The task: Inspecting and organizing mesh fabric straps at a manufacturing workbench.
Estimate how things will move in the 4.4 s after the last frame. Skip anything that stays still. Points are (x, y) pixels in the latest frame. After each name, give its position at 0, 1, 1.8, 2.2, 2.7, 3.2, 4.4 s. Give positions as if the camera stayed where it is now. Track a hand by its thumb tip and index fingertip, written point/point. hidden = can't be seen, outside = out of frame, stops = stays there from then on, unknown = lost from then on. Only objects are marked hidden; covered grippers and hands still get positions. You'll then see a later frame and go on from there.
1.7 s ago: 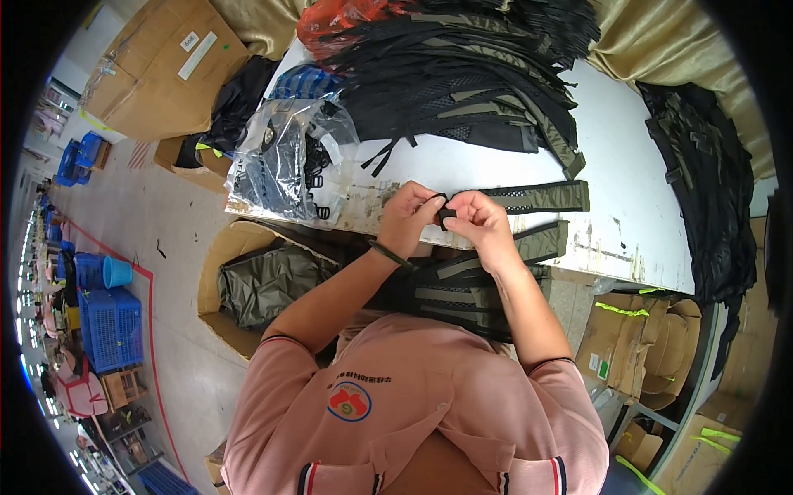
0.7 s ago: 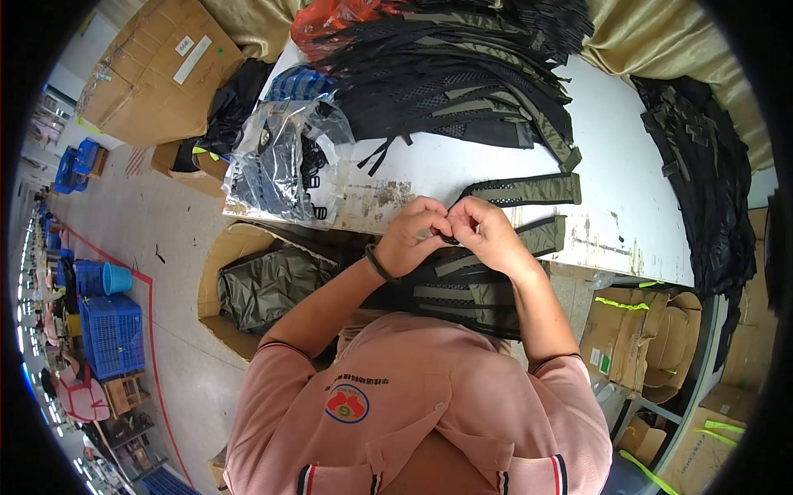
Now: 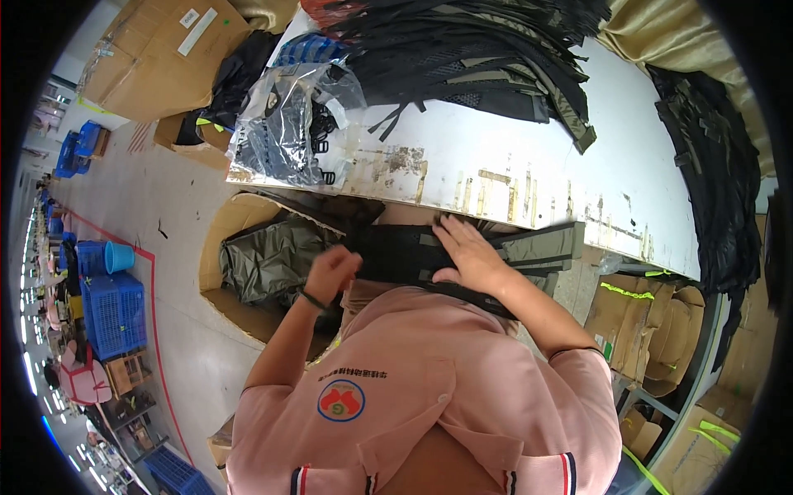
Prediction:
bundle of mesh straps with buckles: (465, 264) (554, 239) (658, 176) stops
large bunch of olive and black mesh straps: (458, 19) (458, 19) (485, 20) (489, 33) (487, 27) (488, 103) (489, 108)
left hand: (349, 253)/(348, 257) (516, 273)/(532, 242) (440, 39)/outside (438, 43)/outside (453, 18)/outside (442, 87)/(475, 71) (456, 3)/outside
right hand: (437, 277)/(442, 227) (544, 269)/(548, 226) (626, 181)/(650, 163) (627, 184)/(651, 171) (627, 177)/(648, 166) (626, 172)/(647, 162) (491, 164)/(503, 120)

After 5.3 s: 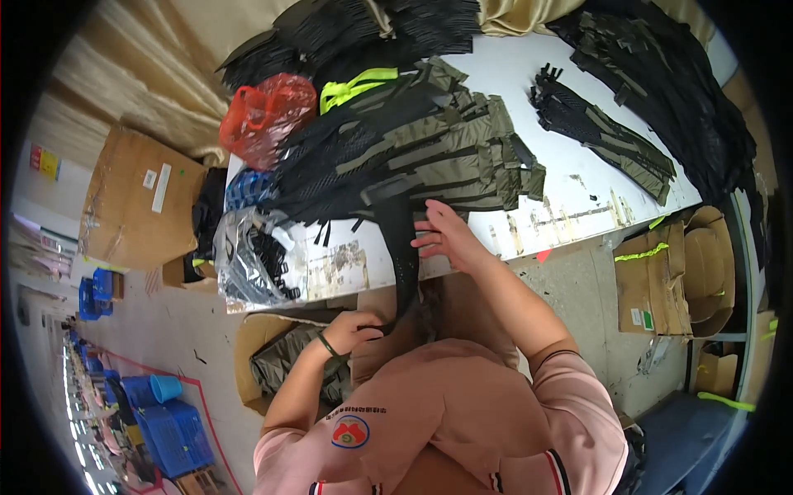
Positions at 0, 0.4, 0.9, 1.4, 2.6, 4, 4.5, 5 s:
olive and black mesh strap: (400, 254) (415, 304) (419, 306) (413, 317) (390, 340) (415, 337) (405, 340) (405, 340)
olive and black mesh strap: hidden hidden hidden hidden hidden hidden (407, 188) (382, 258)
left hand: (379, 330)/(379, 325) (390, 301)/(374, 260) (428, 276)/(428, 276) (426, 285)/(426, 278) (410, 294)/(417, 284) (392, 350)/(387, 338) (407, 316)/(405, 304) (461, 244)/(455, 238)
right hand: (432, 213)/(430, 204) (388, 285)/(396, 273) (429, 272)/(426, 260) (447, 272)/(438, 260) (425, 312)/(416, 309) (515, 327)/(523, 327) (490, 160)/(500, 149) (480, 241)/(488, 225)

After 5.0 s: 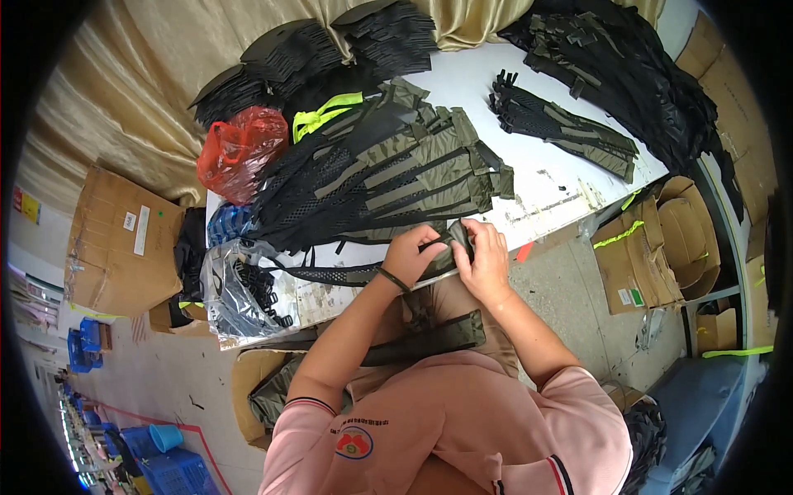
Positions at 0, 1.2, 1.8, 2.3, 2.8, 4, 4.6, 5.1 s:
olive and black mesh strap: (372, 271) (377, 315) (393, 305) (405, 305) (393, 308) (419, 345) stops
left hand: (445, 247)/(438, 243) (445, 290)/(434, 291) (416, 276)/(418, 269) (421, 287)/(421, 278) (402, 271)/(410, 289) (388, 360)/(381, 353) outside (348, 353)/(337, 333)
right hand: (463, 241)/(468, 224) (457, 264)/(453, 259) (438, 284)/(431, 284) (437, 284)/(439, 281) (456, 246)/(462, 252) (481, 255)/(492, 244) (422, 135)/(433, 135) (422, 146)/(434, 136)

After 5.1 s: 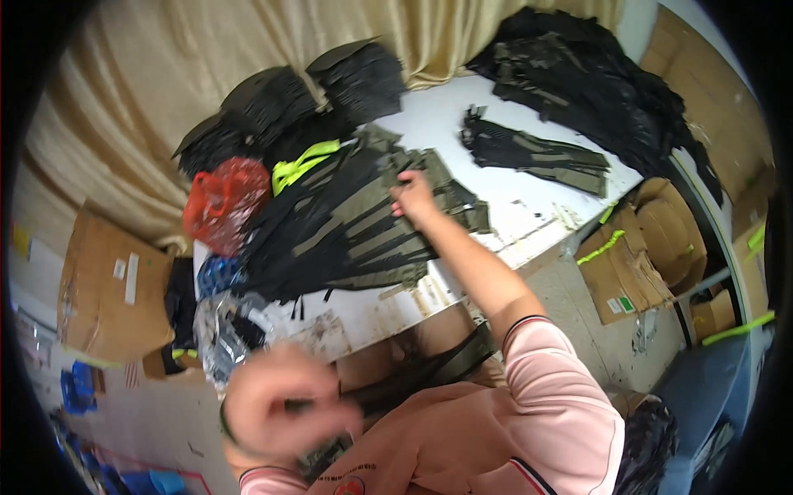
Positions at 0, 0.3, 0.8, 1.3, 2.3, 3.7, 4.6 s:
olive and black mesh strap: (341, 223) (355, 249) (388, 279) (395, 281) (394, 321) (414, 336) (412, 340)
right hand: (389, 192)/(400, 180) (386, 238)/(398, 224) (411, 269)/(420, 257) (410, 272)/(417, 262) (426, 290)/(427, 267) (422, 322)/(422, 319) (428, 287)/(430, 294)

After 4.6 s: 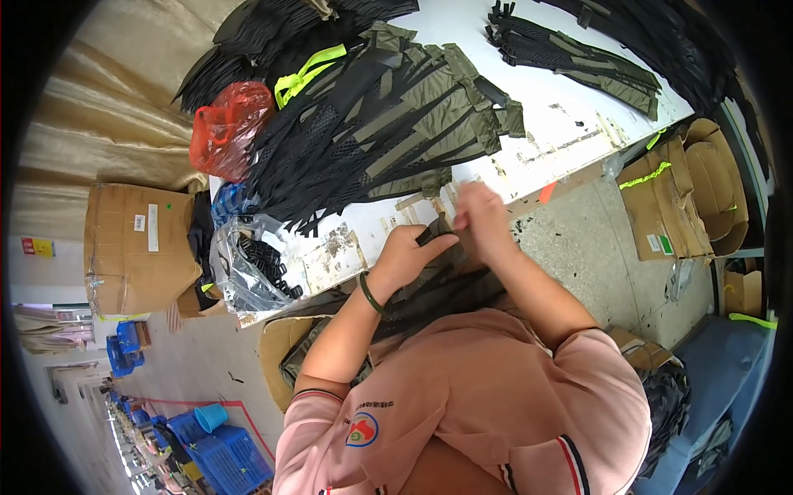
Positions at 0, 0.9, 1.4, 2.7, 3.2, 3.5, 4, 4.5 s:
olive and black mesh strap: (421, 262) (433, 280) (439, 296) (439, 296) (439, 296) (439, 296) (439, 296) hidden
olive and black mesh strap: hidden hidden (400, 120) (401, 251) (402, 266) (408, 264) (442, 243) (440, 284)
left hand: (449, 240)/(438, 250) (398, 310)/(384, 310) (411, 272)/(401, 267) (430, 209)/(435, 200) (449, 224)/(445, 216) (441, 209)/(445, 218) (422, 276)/(417, 264) (420, 286)/(402, 280)
right hand: (455, 195)/(456, 204) (506, 227)/(515, 230) (466, 89)/(477, 82) (452, 234)/(439, 224) (457, 215)/(463, 216) (454, 213)/(459, 210) (517, 188)/(522, 188) (453, 141)/(475, 127)

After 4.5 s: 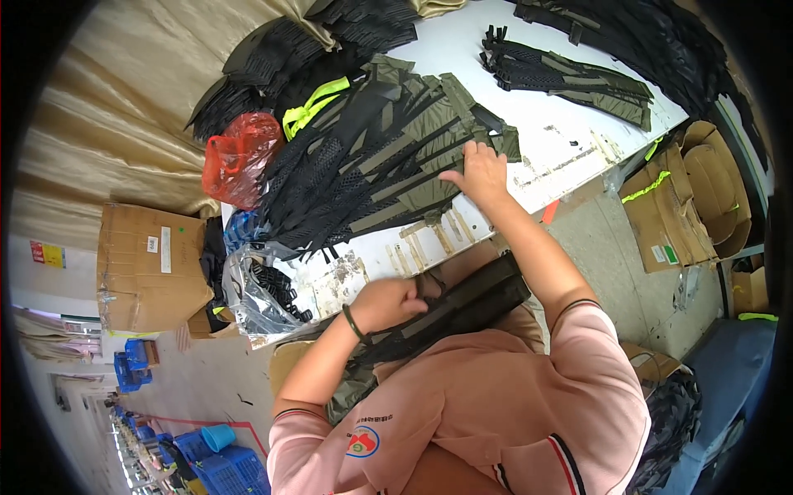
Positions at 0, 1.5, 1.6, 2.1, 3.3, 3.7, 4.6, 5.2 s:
olive and black mesh strap: (403, 198) (415, 269) (415, 269) (403, 276) (437, 286) (440, 315) stops
left hand: (422, 310)/(406, 305) (430, 218)/(437, 207) (430, 217)/(439, 207) (433, 214)/(437, 223) (449, 301)/(444, 301) (411, 352)/(402, 342) (470, 222)/(459, 215) (468, 234)/(457, 233)
right hand: (451, 169)/(470, 154) (454, 234)/(445, 230) (454, 232)/(447, 229) (457, 220)/(461, 223) (474, 251)/(478, 249) (498, 181)/(513, 180) (468, 213)/(464, 201) (466, 214)/(467, 222)

